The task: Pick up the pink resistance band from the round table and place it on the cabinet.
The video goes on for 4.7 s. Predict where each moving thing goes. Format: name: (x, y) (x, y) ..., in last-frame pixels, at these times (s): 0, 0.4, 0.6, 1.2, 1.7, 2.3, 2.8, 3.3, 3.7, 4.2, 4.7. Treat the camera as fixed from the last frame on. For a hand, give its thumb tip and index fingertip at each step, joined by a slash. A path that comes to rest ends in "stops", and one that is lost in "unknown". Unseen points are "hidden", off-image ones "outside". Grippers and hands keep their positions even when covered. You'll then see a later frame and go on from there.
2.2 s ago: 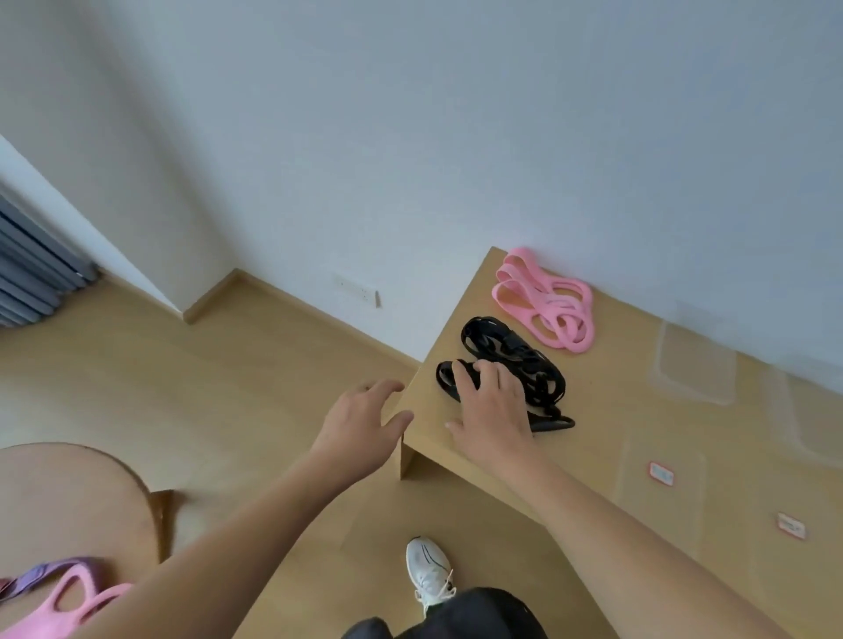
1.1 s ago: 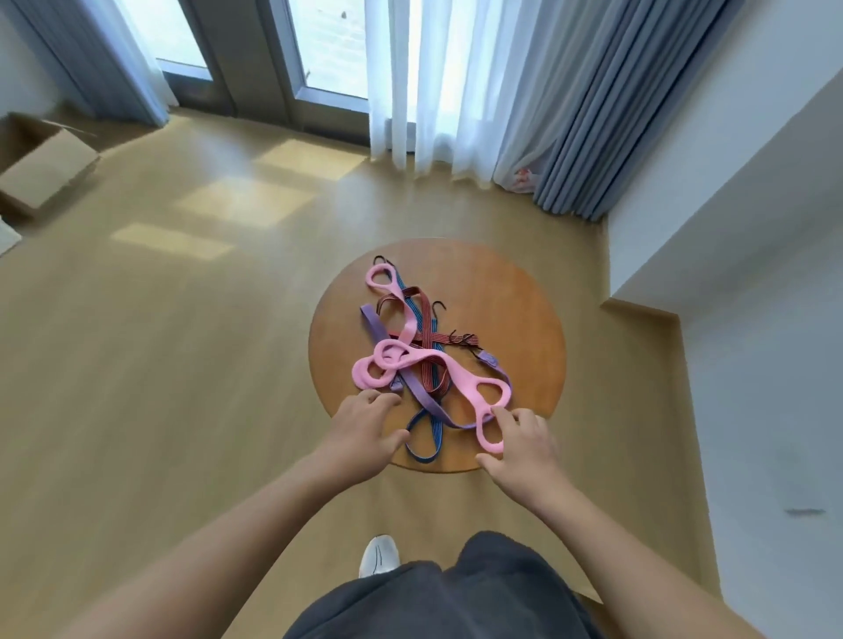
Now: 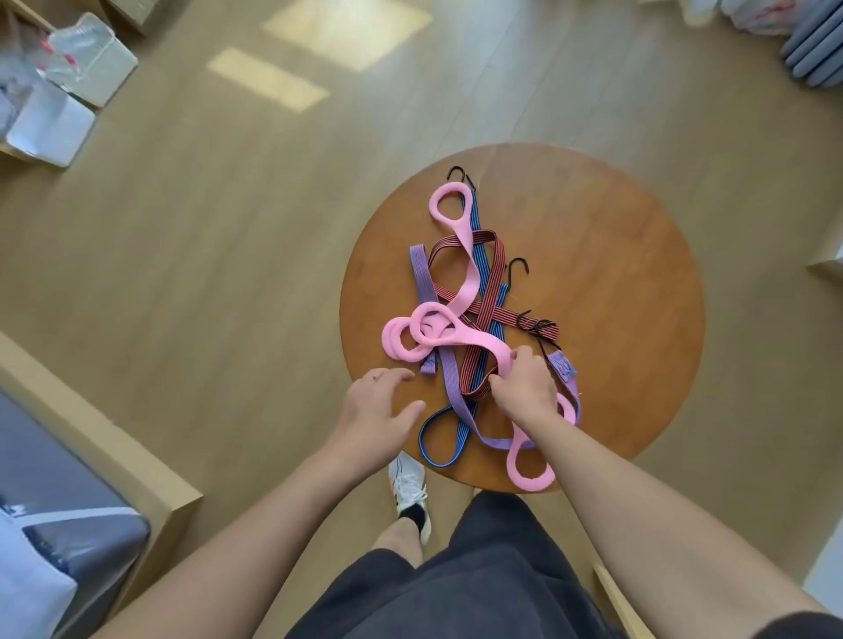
pink figure-eight resistance band: (491, 344) (487, 371) (476, 394) (518, 420) (515, 615) outside outside outside outside outside hidden
left hand: (418, 398)/(411, 373) (418, 405)/(414, 378) (431, 431)/(429, 384) (425, 458)/(471, 471) unknown
right hand: (495, 376)/(512, 362) (483, 389)/(493, 374) (472, 419)/(474, 384) outside/(511, 568) outside outside unknown

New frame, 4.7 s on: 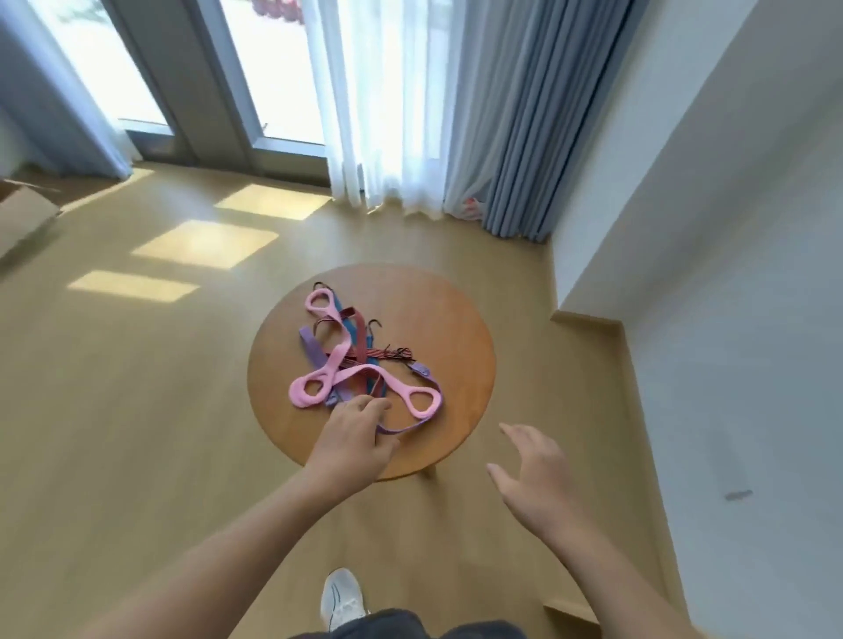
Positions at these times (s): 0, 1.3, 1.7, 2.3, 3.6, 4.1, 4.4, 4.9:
pink figure-eight resistance band: (369, 369) (360, 374) (353, 348) (353, 268) (284, 218) (276, 238) (289, 255) (313, 264)
purple strap with hooks: (337, 389) (337, 389) (337, 389) (337, 389) (325, 379) (327, 379) (336, 380) (367, 421)
left hand: (392, 443)/(388, 409) (331, 390)/(313, 379) (346, 364)/(330, 342) (334, 270)/(344, 266) (255, 178)/(294, 202) (255, 200)/(291, 211) (265, 218)/(300, 228) (303, 240)/(317, 252)
right hand: (490, 465)/(502, 423) (386, 385)/(388, 377) (357, 349)/(358, 346) (370, 266)/(364, 260) (302, 325)/(299, 328) (329, 316)/(319, 311) (348, 325)/(339, 322) (350, 331)/(372, 307)

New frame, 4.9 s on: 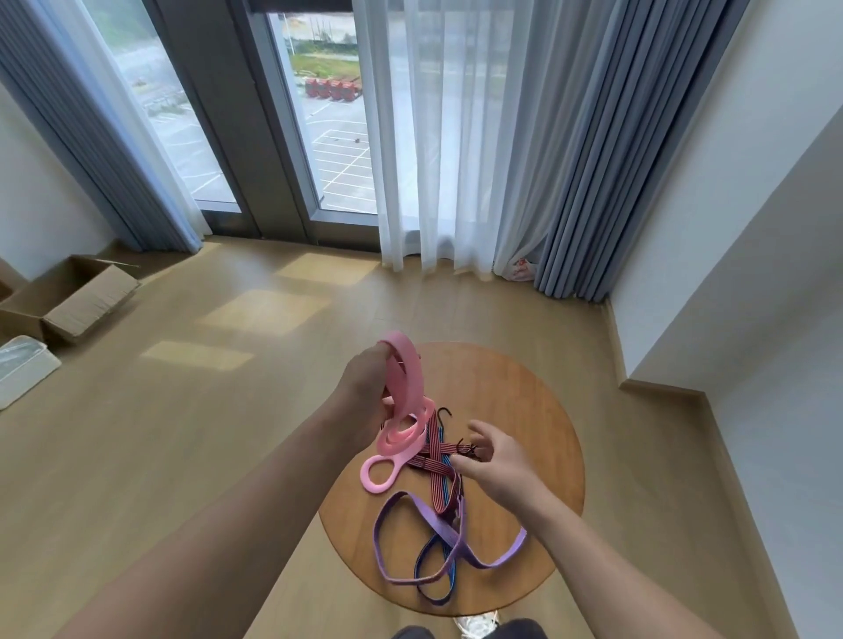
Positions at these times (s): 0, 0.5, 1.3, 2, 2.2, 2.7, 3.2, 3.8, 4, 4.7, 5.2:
pink figure-eight resistance band: (407, 382) (431, 389) (626, 601) outside outside outside outside stops
left hand: (399, 360)/(410, 368) (385, 351)/(401, 357) (598, 602)/(606, 559) outside outside unknown
right hand: (446, 457)/(464, 421) (445, 431)/(442, 424) outside unknown

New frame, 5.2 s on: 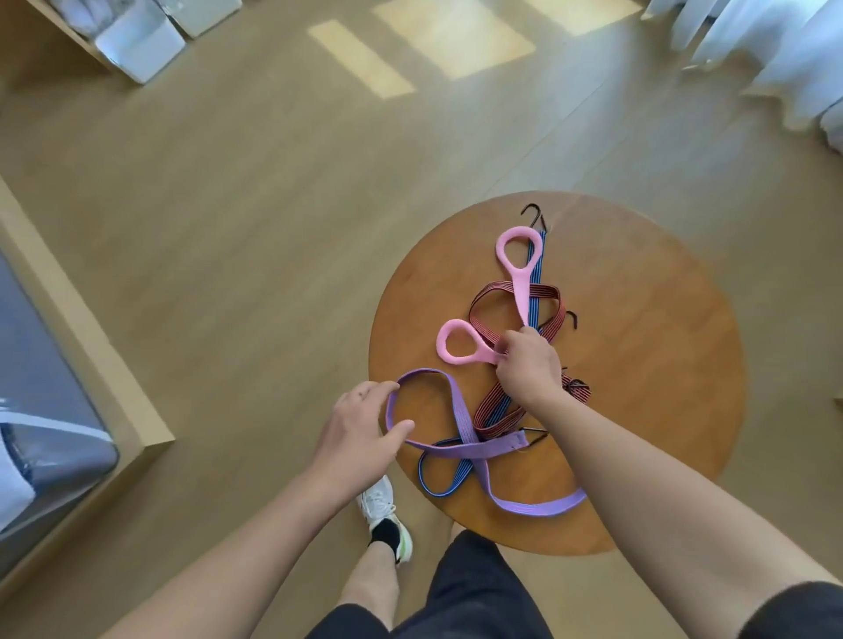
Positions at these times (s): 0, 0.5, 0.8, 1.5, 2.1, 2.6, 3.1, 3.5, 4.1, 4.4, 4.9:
pink figure-eight resistance band: (516, 339) (520, 253) (616, 264) (556, 471) outside outside outside outside outside outside hidden
left hand: (409, 418)/(395, 381) (515, 326)/(502, 261) (597, 281)/(603, 295) (685, 624)/(640, 587) outside unknown
right hand: (505, 354)/(500, 350) (526, 239)/(539, 232) (734, 196)/(721, 198) (359, 561)/(660, 425) outside outside unknown

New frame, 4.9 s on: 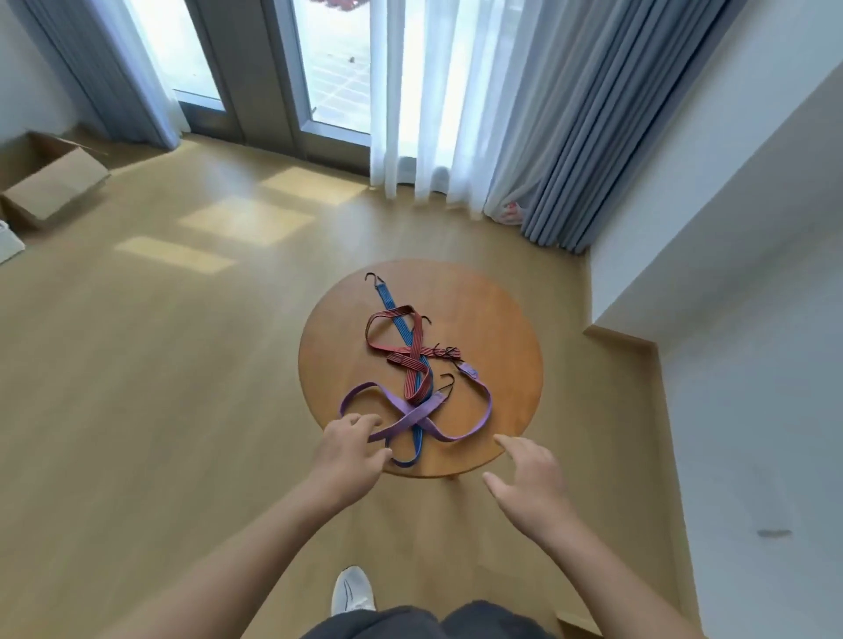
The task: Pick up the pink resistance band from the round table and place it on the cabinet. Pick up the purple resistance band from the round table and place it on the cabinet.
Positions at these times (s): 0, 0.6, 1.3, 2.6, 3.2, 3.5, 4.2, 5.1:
purple strap with hooks: (414, 415) (414, 415) (420, 412) (418, 417) (411, 405) (401, 384) (430, 300) outside
left hand: (392, 445)/(380, 417) (386, 385)/(372, 369) (416, 391)/(405, 383) (411, 435)/(391, 413) (400, 413)/(393, 413) (415, 346)/(409, 349) (482, 179)/(494, 181) outside
right hand: (484, 472)/(496, 434) (436, 381)/(443, 361) (481, 380)/(468, 380) (455, 409)/(463, 426) (462, 405)/(464, 416) (464, 354)/(450, 370) (513, 288)/(517, 285) outside

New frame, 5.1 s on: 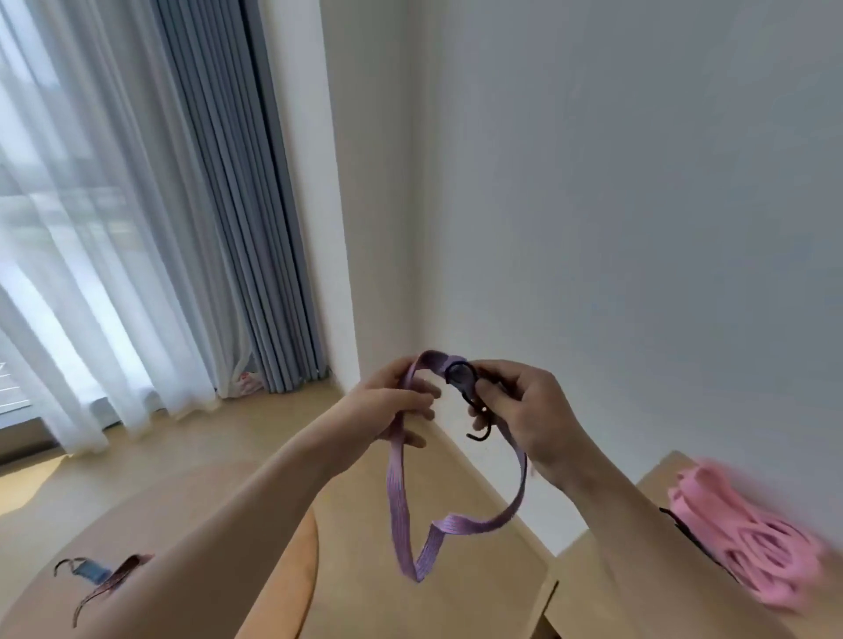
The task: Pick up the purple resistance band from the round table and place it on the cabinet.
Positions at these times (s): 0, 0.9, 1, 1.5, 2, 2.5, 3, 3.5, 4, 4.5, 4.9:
purple strap with hooks: (419, 527) (630, 575) (641, 577) (713, 579) (705, 450) (806, 554) (737, 569) (739, 549) (710, 558) (710, 558) hidden
left hand: (430, 401)/(439, 370) (668, 401)/(669, 426) (693, 447)/(686, 475) (760, 531)/(795, 492) (714, 467)/(704, 462) outside (751, 495)/(769, 487) (689, 512)/(681, 496) (597, 544)/(585, 518) (356, 621)/(345, 584) outside
right hand: (480, 386)/(460, 372) (702, 411)/(688, 439) (722, 405)/(681, 438) (818, 439)/(773, 463) outside (796, 539)/(811, 512) (733, 571)/(716, 555) (756, 603)/(755, 601) (697, 598)/(732, 547) (416, 623)/(426, 560) outside/(210, 625)

